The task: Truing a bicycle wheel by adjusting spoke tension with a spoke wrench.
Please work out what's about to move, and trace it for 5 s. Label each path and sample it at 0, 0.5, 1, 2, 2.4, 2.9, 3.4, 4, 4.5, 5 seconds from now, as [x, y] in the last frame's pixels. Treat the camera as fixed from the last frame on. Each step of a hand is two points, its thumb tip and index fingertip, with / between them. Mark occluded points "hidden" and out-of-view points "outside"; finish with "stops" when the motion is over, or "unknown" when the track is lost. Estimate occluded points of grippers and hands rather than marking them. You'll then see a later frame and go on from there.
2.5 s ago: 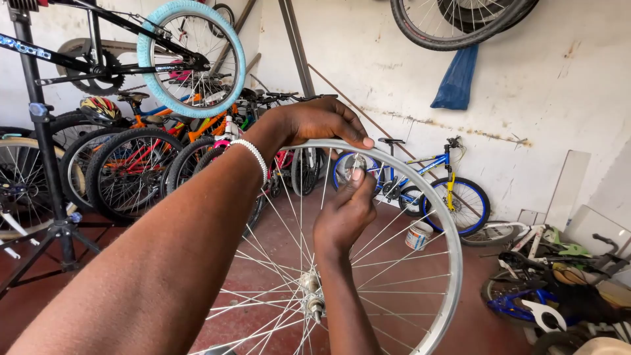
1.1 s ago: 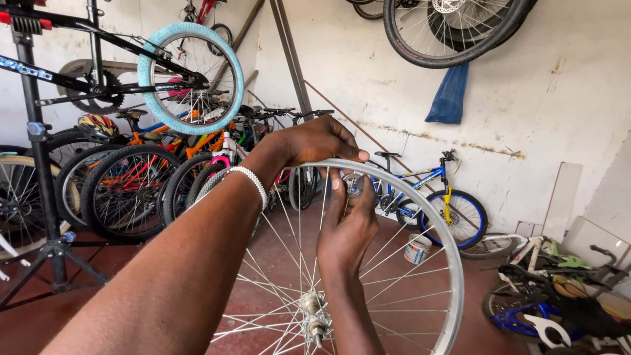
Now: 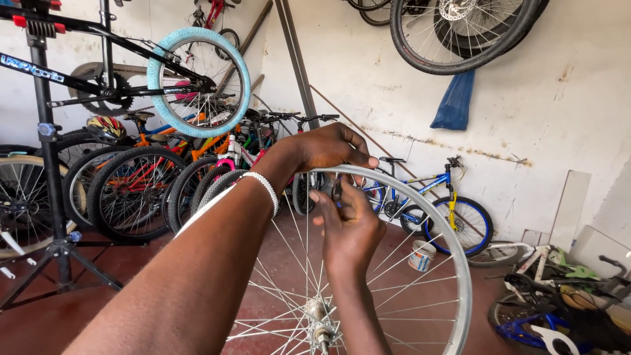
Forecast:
round metal spoke wrench: [336, 188] [341, 189] [338, 190] [336, 188] [339, 183] [338, 186] [340, 186] [336, 187] [335, 196] [319, 216]
left hand: [372, 162]/[369, 166] [352, 154]/[344, 164] [357, 159]/[343, 173] [357, 160]/[351, 170] [357, 165]/[357, 176] [351, 159]/[350, 171] [354, 160]/[350, 171] [350, 160]/[344, 168] [351, 161]/[350, 171] [357, 161]/[346, 176]
right hand: [316, 194]/[341, 183] [349, 190]/[335, 190] [338, 189]/[343, 190] [346, 193]/[332, 198] [341, 193]/[340, 197] [328, 193]/[340, 193] [329, 196]/[342, 195] [318, 186]/[347, 185] [340, 202]/[324, 215] [333, 210]/[339, 200]

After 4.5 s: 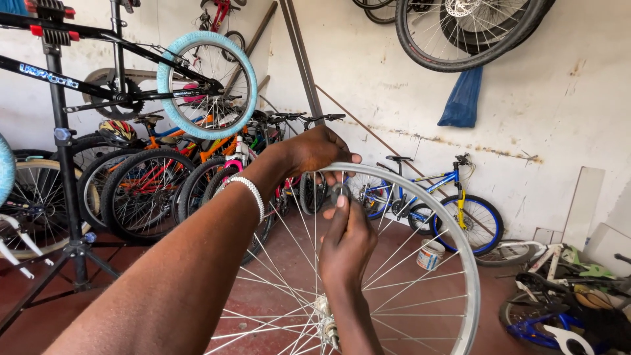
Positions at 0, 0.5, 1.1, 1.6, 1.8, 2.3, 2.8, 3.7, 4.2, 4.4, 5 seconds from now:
round metal spoke wrench: [340, 194] [325, 214] [330, 208] [326, 202] [323, 201] [318, 194] [317, 186] [319, 188] [326, 190] stops
left hand: [356, 160]/[355, 170] [361, 160]/[351, 175] [337, 199]/[334, 183] [327, 200]/[330, 191] [330, 196]/[329, 189] [332, 158]/[327, 176] [333, 158]/[331, 167] [334, 158]/[329, 171] [315, 194]/[328, 174] [316, 192]/[329, 166] [307, 183]/[322, 189]
right hand: [346, 200]/[330, 213] [339, 208]/[344, 198] [345, 206]/[348, 188] [319, 210]/[331, 182] [312, 214]/[331, 182] [303, 200]/[325, 192] [302, 194]/[322, 186] [328, 193]/[318, 195] [329, 196]/[316, 195] [339, 195]/[318, 194] [333, 202]/[323, 195]

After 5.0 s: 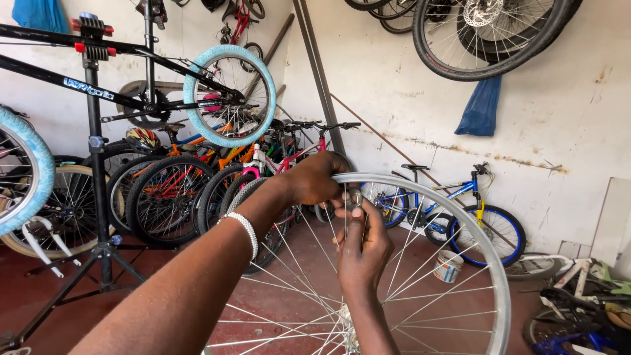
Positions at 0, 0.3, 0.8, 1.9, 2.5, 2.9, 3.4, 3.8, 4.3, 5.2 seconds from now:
round metal spoke wrench: [353, 199] [354, 200] [353, 206] [341, 205] [340, 199] stops
left hand: [335, 192]/[349, 198] [342, 197]/[358, 196] [342, 196]/[356, 192] [364, 169]/[359, 184] [355, 169]/[346, 185] [356, 164]/[346, 183] [360, 167]/[350, 186] [358, 169]/[354, 184] [359, 172]/[329, 183] [354, 169]/[349, 184]
right hand: [361, 211]/[350, 204] [353, 207]/[349, 210] [357, 211]/[346, 221] [345, 214]/[367, 196] [329, 202]/[345, 199] [328, 205]/[350, 197] [338, 206]/[340, 200] [346, 207]/[340, 198] [334, 210]/[353, 202] [340, 208]/[331, 215]

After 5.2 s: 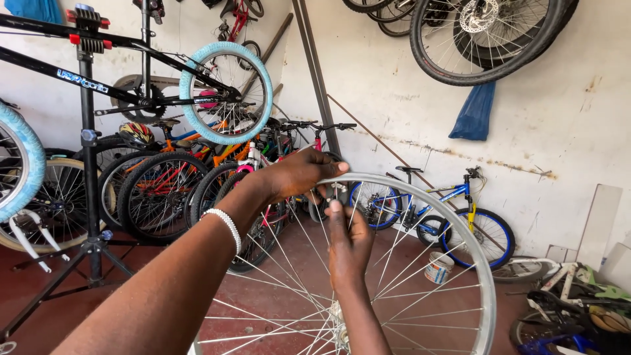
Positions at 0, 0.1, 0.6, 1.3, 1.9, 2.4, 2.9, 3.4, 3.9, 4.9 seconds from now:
silver spoked bicycle wheel without tire: [341, 319] [341, 318] [342, 318] [339, 318] [339, 320] [341, 328] [353, 325] [350, 320] stops
round metal spoke wrench: [336, 194] [337, 194] [338, 193] [338, 195] [343, 198] [376, 202] [377, 204] [369, 201] [375, 200] [356, 202]
left hand: [348, 167]/[343, 182] [346, 167]/[339, 182] [349, 164]/[342, 178] [346, 168]/[346, 179] [347, 171]/[343, 178] [391, 175]/[388, 179] [394, 180]/[386, 188] [388, 174]/[376, 185] [374, 206]/[374, 181] [377, 164]/[377, 174]
right hand: [334, 205]/[325, 212] [344, 204]/[327, 212] [333, 207]/[332, 205] [351, 203]/[329, 213] [332, 201]/[349, 200] [369, 206]/[372, 206] [385, 209]/[370, 208] [370, 208]/[359, 198] [379, 205]/[375, 203] [347, 214]/[363, 189]

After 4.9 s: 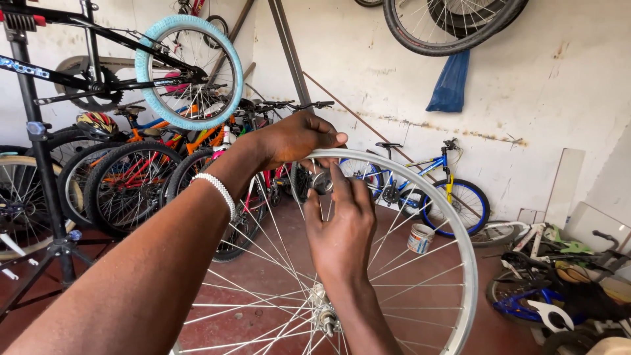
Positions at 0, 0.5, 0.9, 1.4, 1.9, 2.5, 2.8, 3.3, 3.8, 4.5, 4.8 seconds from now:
silver spoked bicycle wheel without tire: [322, 302] [324, 302] [320, 295] [340, 302] [328, 301] stops
round metal spoke wrench: [323, 181] [325, 180] [353, 174] [384, 189] [377, 199] [378, 189] [383, 191] [384, 188] [390, 194] [366, 184] [372, 182]
left hand: [344, 139]/[346, 150] [346, 144]/[345, 147] [355, 147]/[355, 150] [392, 157]/[382, 165] [383, 160]/[366, 163] [376, 157]/[378, 158] [376, 156]/[381, 159] [377, 156]/[379, 159] [376, 155]/[377, 159] stops
right hand: [315, 195]/[329, 167] [323, 189]/[331, 167] [363, 184]/[348, 170] [401, 194]/[386, 190] [389, 206]/[372, 187] [399, 188]/[371, 188] [382, 200]/[372, 191] [389, 196]/[378, 185] [394, 196]/[396, 195] [368, 191]/[362, 185] [372, 187]/[369, 176]

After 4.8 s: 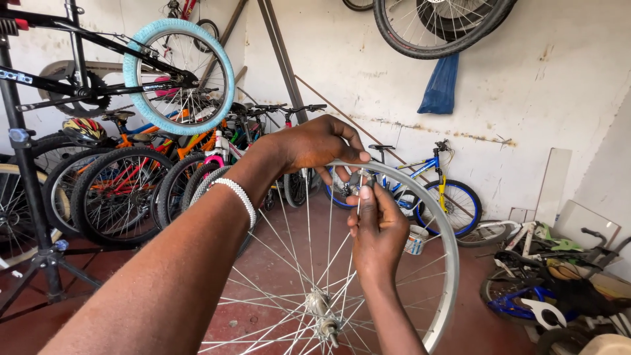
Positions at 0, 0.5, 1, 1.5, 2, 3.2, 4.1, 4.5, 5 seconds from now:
round metal spoke wrench: [365, 185] [359, 183] [364, 185] [374, 187] [365, 186] [368, 186] [354, 186] [337, 186] [318, 177]
left hand: [363, 158]/[365, 161] [360, 159]/[362, 161] [365, 157]/[368, 161] [367, 160]/[369, 165] [370, 157]/[368, 162] [375, 161]/[372, 164] [355, 161]/[357, 164] [342, 154]/[351, 161] [338, 151]/[349, 157]
right hand: [365, 191]/[362, 179] [344, 188]/[378, 185] [381, 189]/[386, 185] [373, 198]/[356, 200] [376, 195]/[361, 199] [379, 190]/[357, 195] [365, 195]/[354, 192] [338, 196]/[341, 185] [312, 188]/[322, 183]

